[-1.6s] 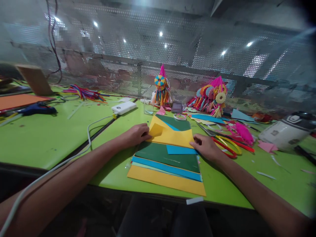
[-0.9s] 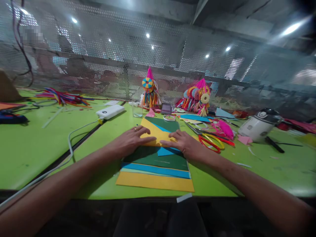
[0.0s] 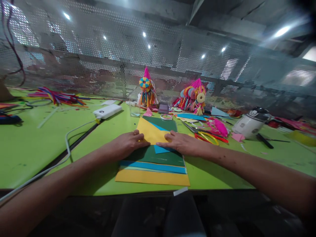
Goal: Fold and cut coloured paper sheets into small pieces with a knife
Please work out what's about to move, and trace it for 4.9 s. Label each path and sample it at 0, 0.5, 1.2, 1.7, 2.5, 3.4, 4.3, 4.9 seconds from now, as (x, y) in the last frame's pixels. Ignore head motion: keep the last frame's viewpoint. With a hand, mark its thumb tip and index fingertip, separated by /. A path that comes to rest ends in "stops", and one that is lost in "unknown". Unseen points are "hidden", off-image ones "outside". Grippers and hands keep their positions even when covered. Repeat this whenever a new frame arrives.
blue folded paper triangle: (162, 148) (162, 148) (172, 147) (169, 147) (172, 143) (168, 153) stops
red-handled knife: (212, 135) (212, 135) (212, 135) (212, 135) (212, 135) (212, 135) (211, 132) (195, 134)
left hand: (142, 145)/(152, 145) (132, 145)/(143, 145) (122, 147)/(136, 144) (122, 150)/(134, 146) (157, 141)/(162, 137) (155, 140)/(156, 137) (153, 137)/(152, 139) (157, 136)/(155, 138)
right hand: (173, 145)/(157, 145) (188, 149)/(175, 146) (192, 148)/(182, 145) (177, 152)/(174, 150) (184, 146)/(179, 143) (206, 141)/(199, 132) (213, 133)/(214, 135) (190, 138)/(187, 134)

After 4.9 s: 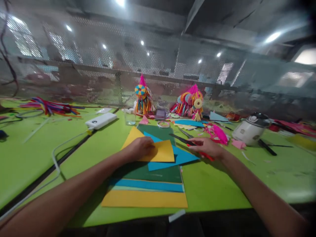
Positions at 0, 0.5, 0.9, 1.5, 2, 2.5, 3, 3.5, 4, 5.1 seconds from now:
yellow paper sheet: (147, 147) (148, 148) (145, 149) (142, 150) (142, 150) (141, 150) (143, 150) (143, 151) (149, 150) (146, 155)
red-handled knife: (194, 145) (193, 157) (193, 159) (190, 160) (190, 162) (187, 164) (181, 166) (177, 165) (185, 157) (182, 164)
left hand: (153, 148)/(151, 150) (153, 147)/(151, 148) (153, 146)/(150, 149) (153, 147)/(160, 147) (151, 147)/(160, 149) (152, 148)/(160, 148) (152, 148)/(160, 149) (152, 147)/(160, 148) (155, 143)/(161, 143) (142, 153)/(147, 153)
right hand: (189, 149)/(186, 144) (191, 163)/(183, 156) (192, 164)/(183, 158) (189, 164)/(182, 158) (190, 166)/(183, 160) (186, 167)/(181, 162) (180, 168)/(176, 162) (175, 168)/(172, 163) (183, 161)/(178, 155) (183, 168)/(177, 163)

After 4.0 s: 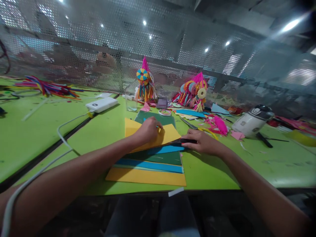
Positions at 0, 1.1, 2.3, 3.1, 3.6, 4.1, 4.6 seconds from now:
red-handled knife: (186, 141) (182, 147) (160, 149) (156, 152) (150, 158) (179, 154) (187, 153)
left hand: (156, 128)/(161, 129) (143, 136)/(148, 137) (143, 136)/(148, 137) (144, 137)/(148, 137) (144, 137)/(148, 138) (146, 152)/(149, 138) (145, 148)/(148, 133)
right hand: (183, 146)/(178, 141) (182, 151)/(176, 148) (160, 154)/(155, 150) (156, 156)/(154, 154) (154, 161)/(151, 157) (180, 157)/(175, 152) (188, 157)/(183, 153)

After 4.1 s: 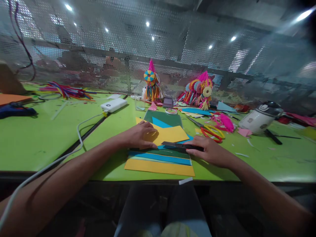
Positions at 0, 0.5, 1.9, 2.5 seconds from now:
yellow paper strip: (167, 135) (165, 135) (160, 120) (165, 129)
red-handled knife: (187, 147) (194, 146) (198, 132) (205, 132)
left hand: (156, 146)/(157, 134) (155, 142)/(157, 129) (150, 134)/(149, 125) (148, 138)/(153, 131)
right hand: (187, 151)/(182, 146) (195, 151)/(190, 147) (198, 134)/(200, 134) (172, 119)/(171, 120)

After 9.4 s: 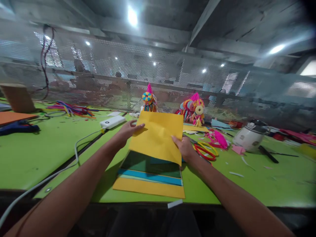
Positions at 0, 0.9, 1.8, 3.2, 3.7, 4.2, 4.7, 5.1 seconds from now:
yellow paper sheet: (157, 136) (149, 147) (156, 130) (157, 133) stops
left hand: (144, 125)/(142, 123) (142, 143)/(143, 140) (141, 135)/(146, 133) (148, 131)/(148, 131) stops
right hand: (171, 136)/(168, 137) (174, 152)/(162, 146) (170, 139)/(170, 138) (172, 136)/(175, 141) (173, 136)/(173, 136) stops

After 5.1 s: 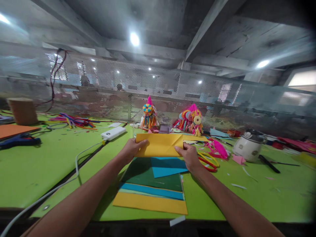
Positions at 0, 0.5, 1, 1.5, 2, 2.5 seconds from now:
yellow paper sheet: (159, 145) (161, 152) (161, 155) (156, 160) stops
right hand: (174, 147)/(174, 147) (168, 142)/(167, 141) (164, 142)/(165, 147) (159, 151)/(160, 155) stops

